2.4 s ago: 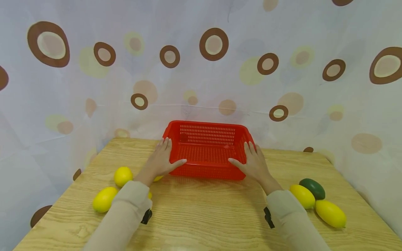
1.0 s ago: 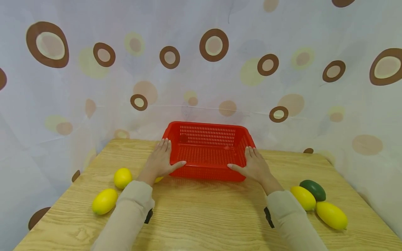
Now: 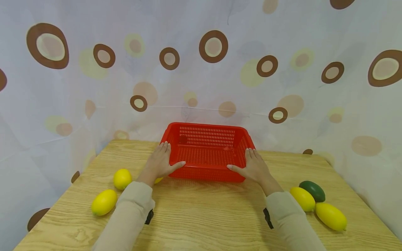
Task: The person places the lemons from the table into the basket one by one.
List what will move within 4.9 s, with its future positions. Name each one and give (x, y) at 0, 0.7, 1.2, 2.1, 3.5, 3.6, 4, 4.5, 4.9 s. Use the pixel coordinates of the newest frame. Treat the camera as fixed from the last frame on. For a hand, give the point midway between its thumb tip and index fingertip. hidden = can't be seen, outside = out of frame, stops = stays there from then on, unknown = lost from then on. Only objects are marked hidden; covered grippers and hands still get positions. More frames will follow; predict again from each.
red plastic basket: (207, 152) hidden hidden (212, 153) (217, 153) stops

